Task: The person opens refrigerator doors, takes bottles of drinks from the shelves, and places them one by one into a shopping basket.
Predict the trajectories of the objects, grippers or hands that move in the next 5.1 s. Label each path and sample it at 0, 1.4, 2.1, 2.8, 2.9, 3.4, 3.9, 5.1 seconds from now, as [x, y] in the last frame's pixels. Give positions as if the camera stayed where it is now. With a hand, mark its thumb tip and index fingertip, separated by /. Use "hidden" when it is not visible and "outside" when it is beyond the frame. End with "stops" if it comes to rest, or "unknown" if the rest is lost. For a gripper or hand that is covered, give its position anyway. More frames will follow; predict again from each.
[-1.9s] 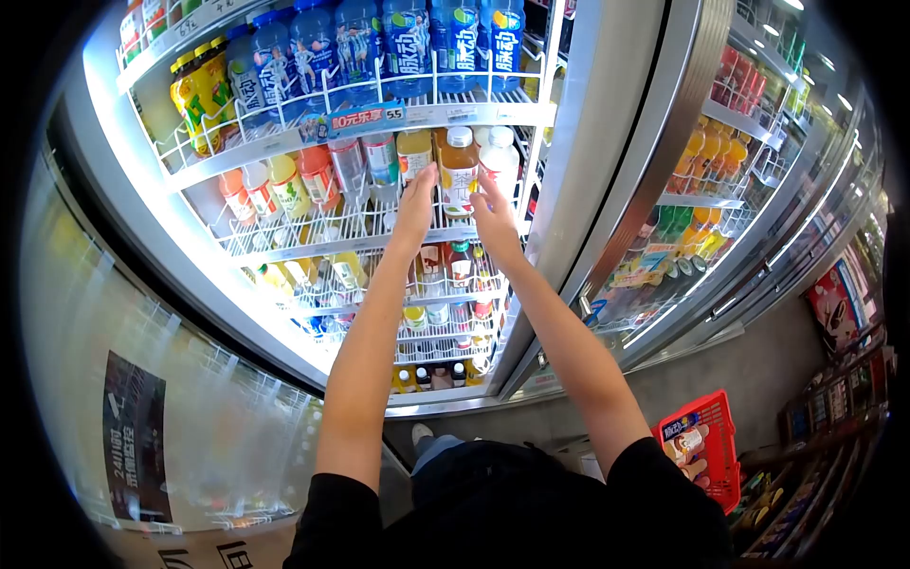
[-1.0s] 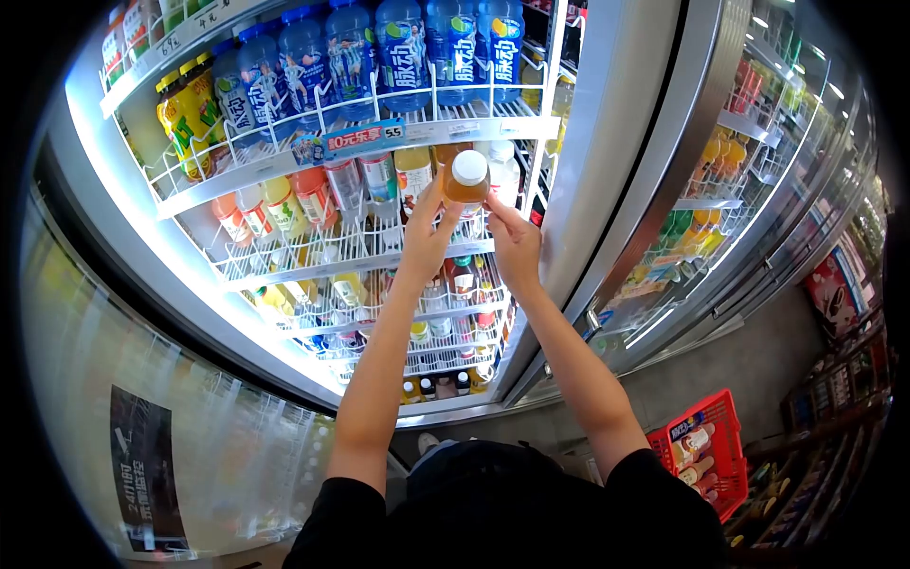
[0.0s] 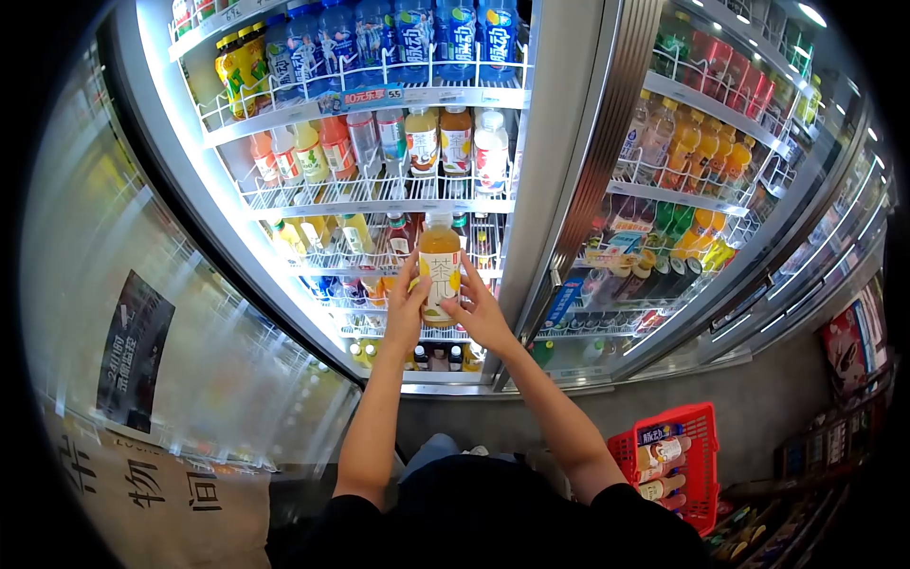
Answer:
amber tea bottle with yellow and white label: [439, 272] [553, 462] [660, 503] [672, 489] [667, 483] stops
left hand: [426, 279]/[418, 251] [538, 496]/[548, 459] [665, 523]/[674, 497] [686, 495]/[690, 483] [681, 488]/[685, 481] [670, 481]/[673, 473] [681, 470]/[683, 464] [551, 428]/[553, 410]
right hand: [443, 305]/[465, 252] [547, 509]/[583, 479] [662, 533]/[687, 517] [679, 508]/[694, 501] [675, 502]/[689, 496] [667, 488]/[678, 490] [678, 497]/[685, 495] [634, 420]/[616, 404]

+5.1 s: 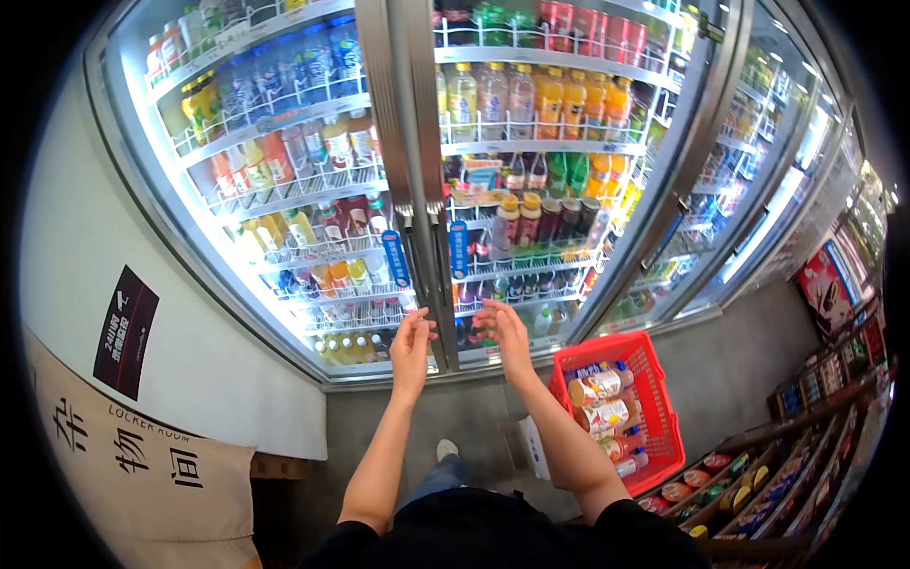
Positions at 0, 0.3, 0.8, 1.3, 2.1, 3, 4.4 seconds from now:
glass refrigerator door with metal frame: [270, 199] [270, 199] [286, 176] [285, 189] [258, 234] [148, 298] [148, 298]
left hand: [424, 323]/[427, 312] [399, 275]/[399, 269] [408, 215]/[420, 236] [407, 217]/[405, 242] [363, 346]/[376, 378] [338, 343]/[341, 342] [304, 220]/[313, 222]
right hand: [500, 312]/[485, 303] [473, 278]/[463, 276] [457, 244]/[445, 248] [466, 269]/[450, 273] [468, 335]/[448, 334] [409, 348]/[395, 345] [355, 210]/[359, 201]

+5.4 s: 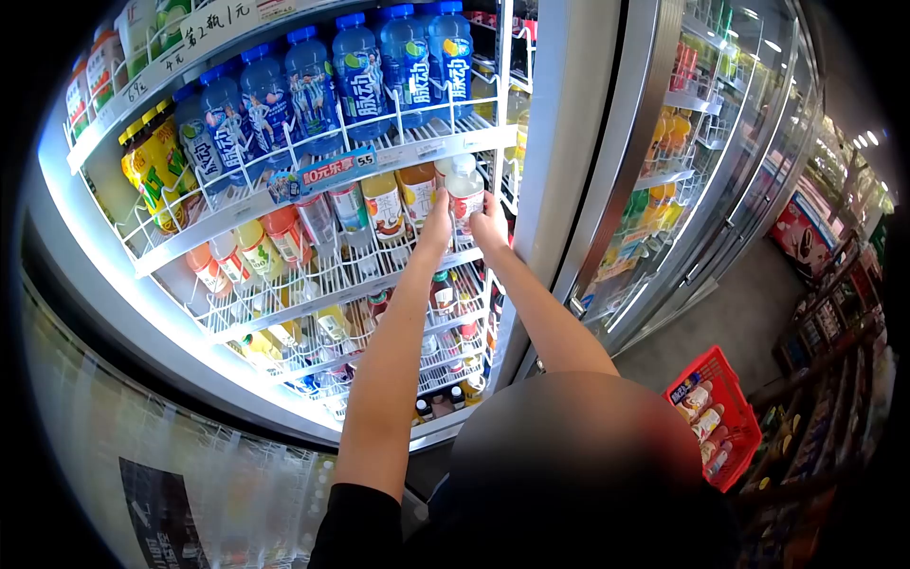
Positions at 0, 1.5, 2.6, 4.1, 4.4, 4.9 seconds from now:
cloudy white drink bottle with red and white label: [465, 201] [432, 329] [584, 442] [723, 442] stops
left hand: [444, 190]/[444, 192] [416, 340]/[404, 318] [576, 472]/[566, 444] [729, 443]/[730, 431] [722, 452]/[732, 433] [727, 445]/[734, 428]
right hand: [476, 215]/[482, 192] [456, 349]/[448, 295] [610, 473]/[610, 430] [736, 449]/[743, 440] [723, 451]/[731, 446] [720, 452]/[730, 447]

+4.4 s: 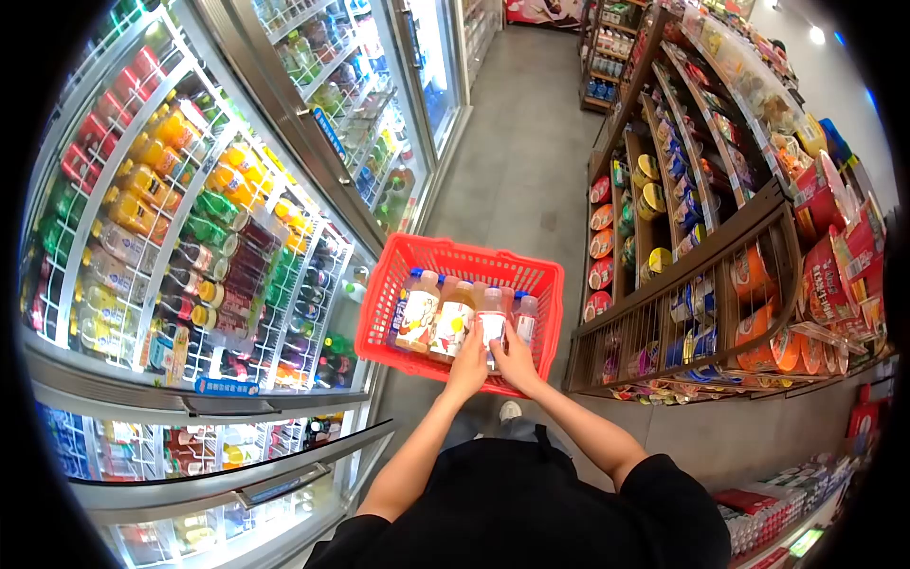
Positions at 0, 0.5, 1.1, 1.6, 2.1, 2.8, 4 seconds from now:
glass refrigerator door with metal frame: [213, 538] [213, 538] [213, 538] [213, 538] [213, 538] [114, 507] outside
left hand: [481, 347]/[477, 318] [471, 344]/[466, 317] [459, 346]/[458, 334] [387, 389]/[390, 379] [241, 452]/[237, 444] [177, 430]/[204, 436] [250, 525]/[278, 529]
right hand: [491, 338]/[507, 316] [484, 345]/[503, 321] [508, 350]/[509, 329] [440, 373]/[430, 359] [270, 422]/[261, 416] [232, 421]/[227, 415] [289, 485]/[282, 484]

